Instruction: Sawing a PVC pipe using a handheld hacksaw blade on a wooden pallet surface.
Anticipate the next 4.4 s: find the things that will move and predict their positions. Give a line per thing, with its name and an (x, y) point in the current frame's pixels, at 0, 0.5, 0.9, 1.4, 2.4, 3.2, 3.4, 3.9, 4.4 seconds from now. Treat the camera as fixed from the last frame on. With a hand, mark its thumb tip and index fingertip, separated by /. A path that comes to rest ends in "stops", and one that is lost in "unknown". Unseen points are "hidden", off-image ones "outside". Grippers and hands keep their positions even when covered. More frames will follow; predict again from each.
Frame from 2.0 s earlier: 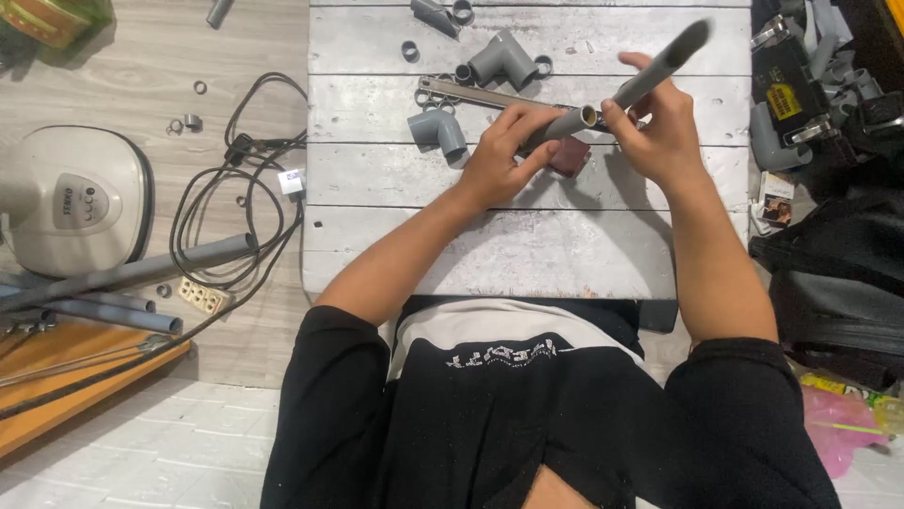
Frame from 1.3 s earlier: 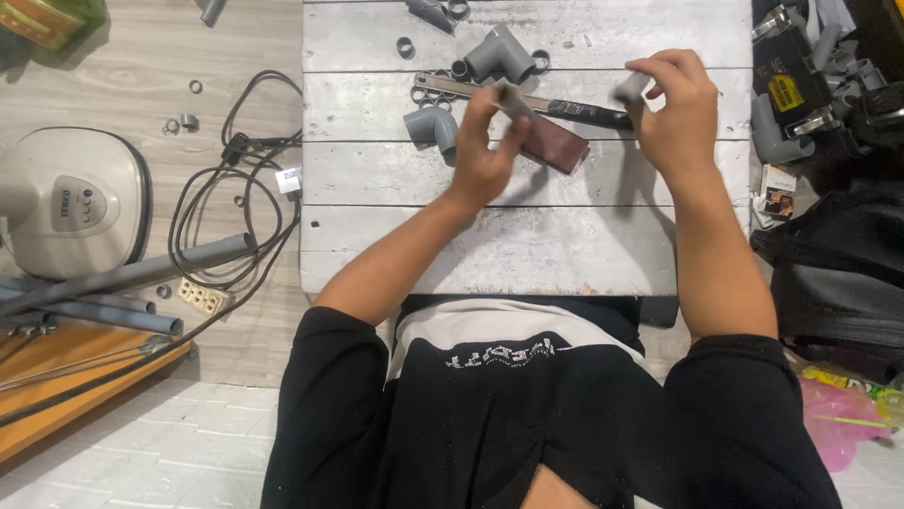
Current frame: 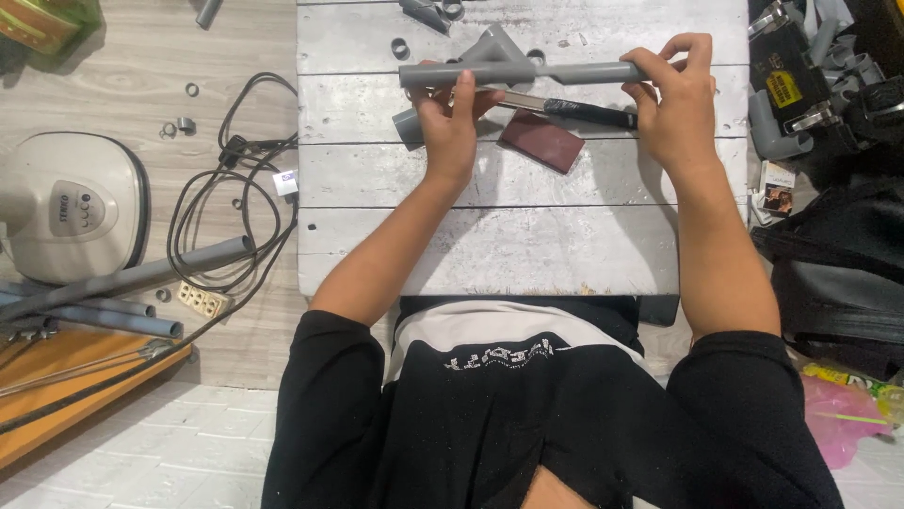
gray PVC pipe with slanted end: (469, 73) (475, 76) (543, 93) (559, 126) stops
gray PVC pipe with slanted end: (590, 72) (588, 92) (686, 36) (673, 52) stops
left hand: (467, 80)/(449, 63) (477, 85)/(465, 61) (532, 117)/(535, 74) (549, 142)/(560, 110) stops
right hand: (630, 85)/(624, 66) (627, 86)/(612, 69) (633, 71)/(656, 43) (609, 103)/(633, 65) (604, 112)/(630, 61) (602, 116)/(627, 67) stops

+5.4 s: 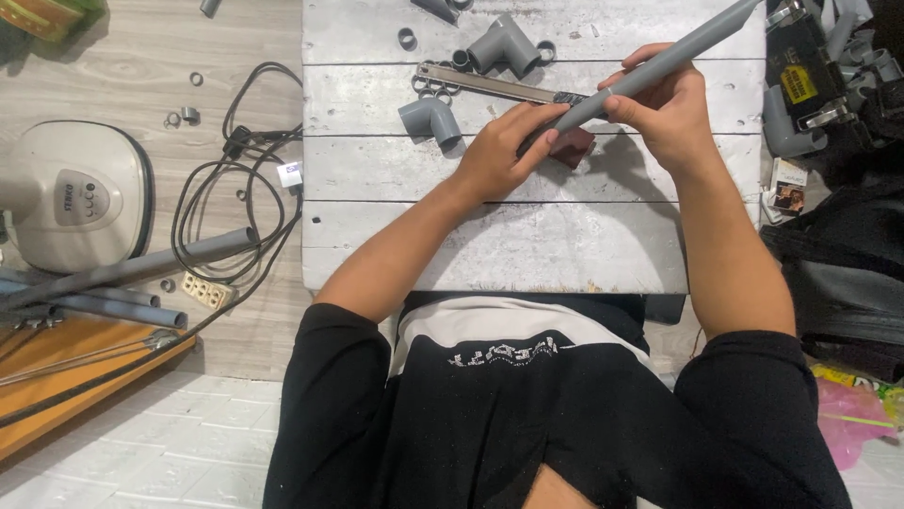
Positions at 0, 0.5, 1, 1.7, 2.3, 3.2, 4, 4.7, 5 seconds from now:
gray PVC pipe with slanted end: (565, 122) (563, 121) (557, 113) (554, 103) stops
gray PVC pipe with slanted end: (686, 48) (690, 51) (704, 49) (611, 64) (610, 63) (612, 52) (641, 41) (651, 27) (615, 63)
left hand: (552, 137)/(565, 108) (551, 135)/(562, 107) (546, 127)/(556, 98) (542, 120)/(548, 95) (556, 138)/(554, 96) (544, 124)/(546, 86) (540, 124)/(546, 90) stops
right hand: (608, 109)/(633, 63) (604, 105)/(632, 66) (612, 90)/(637, 68) stops

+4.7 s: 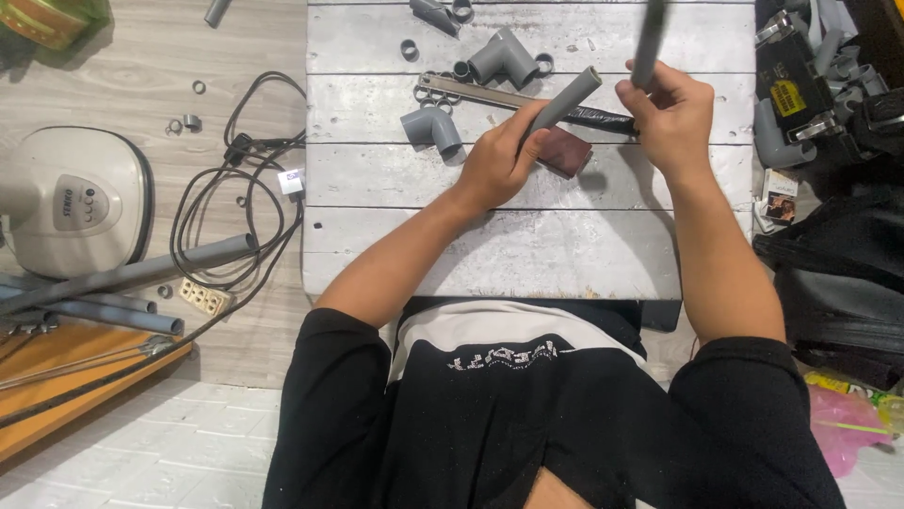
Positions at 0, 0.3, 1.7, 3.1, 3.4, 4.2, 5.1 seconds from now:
gray PVC pipe with slanted end: (557, 109) (556, 112) (568, 132) (568, 131) (568, 130) (497, 89) (474, 80)
gray PVC pipe with slanted end: (650, 40) (615, 73) (706, 72) (704, 74) (709, 78) (634, 82) (554, 148)
left hand: (544, 134)/(550, 103) (545, 137)/(550, 105) (558, 150)/(566, 124) (557, 150)/(567, 124) (558, 150)/(566, 123) (487, 81)/(519, 71) (457, 76)/(484, 62)
right hand: (616, 90)/(625, 80) (614, 95)/(618, 65) (614, 123)/(633, 64) (611, 125)/(628, 86) (612, 123)/(633, 86) (619, 125)/(613, 146) (582, 196)/(605, 202)

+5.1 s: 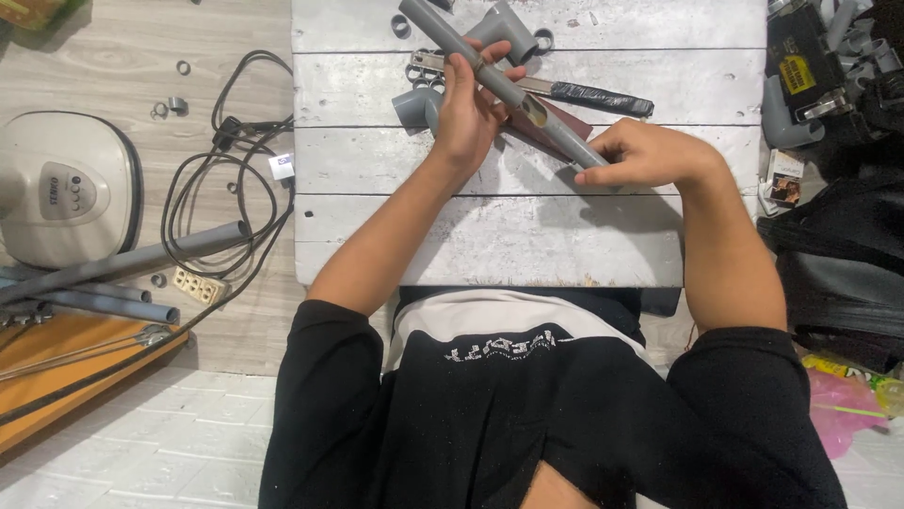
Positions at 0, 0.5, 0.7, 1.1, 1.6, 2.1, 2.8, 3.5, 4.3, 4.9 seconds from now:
gray PVC pipe with slanted end: (470, 59) (490, 61) (492, 63) (495, 64) (499, 66) (514, 73) stops
gray PVC pipe with slanted end: (554, 131) (557, 130) (561, 129) (560, 132) (556, 135) (556, 154) (547, 168) (543, 168) (539, 167) (529, 170)
hacksaw blade with black taped handle: (530, 85) (530, 85) (530, 85) (530, 85) (530, 85) (530, 85) (534, 82) (550, 18) (529, 36) (522, 38)
left hand: (452, 56)/(481, 41) (477, 67)/(504, 56) (484, 65)/(505, 59) (489, 68)/(510, 62) (494, 69)/(515, 66) (512, 76)/(530, 74) (515, 77)/(538, 79) (510, 75)/(540, 74) (509, 73)/(540, 65) (512, 71)/(538, 63)
right hand: (583, 181)/(607, 188) (581, 188)/(605, 192) (581, 187)/(602, 191) (582, 194)/(600, 195) (579, 199)/(600, 190) (609, 107)/(626, 84) (613, 107)/(621, 89) (632, 69)/(631, 55) (629, 70)/(625, 76) (625, 71)/(624, 72)

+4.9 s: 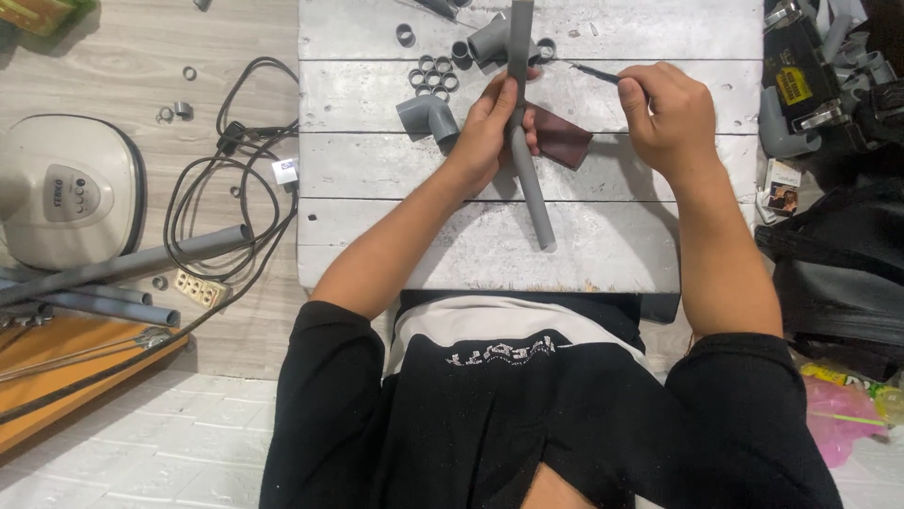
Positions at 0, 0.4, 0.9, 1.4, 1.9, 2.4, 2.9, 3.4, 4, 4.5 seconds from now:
gray PVC pipe with slanted end: (528, 175) (500, 178) stops
hacksaw blade with black taped handle: (523, 47) (519, 57) (520, 50) (520, 56) (513, 73) stops
left hand: (512, 79)/(538, 71) (503, 78)/(534, 73) (500, 73)/(535, 75) (486, 67)/(536, 77) (497, 71)/(537, 84) stops
right hand: (624, 79)/(622, 80) (618, 84)/(617, 81) (617, 81)/(616, 81) (611, 86)/(610, 87) (601, 94)/(601, 92) (605, 92)/(607, 90) (602, 93)/(602, 92) (606, 92)/(606, 91) (598, 96)/(597, 94) (607, 93)/(606, 88)

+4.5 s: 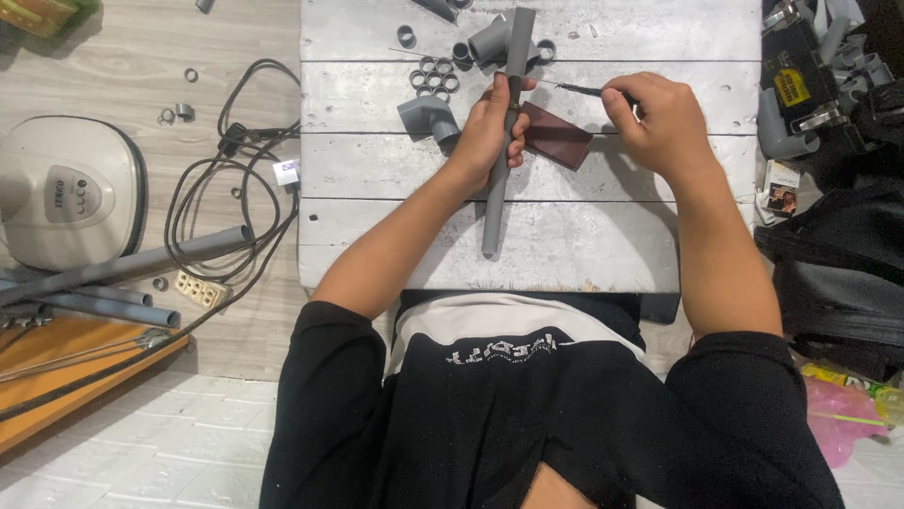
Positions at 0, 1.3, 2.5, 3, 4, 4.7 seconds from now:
left hand: (497, 73)/(536, 83) (498, 76)/(536, 83) (501, 76)/(537, 86) (500, 76)/(537, 87) (533, 107)/(535, 86) (531, 107)/(535, 89)

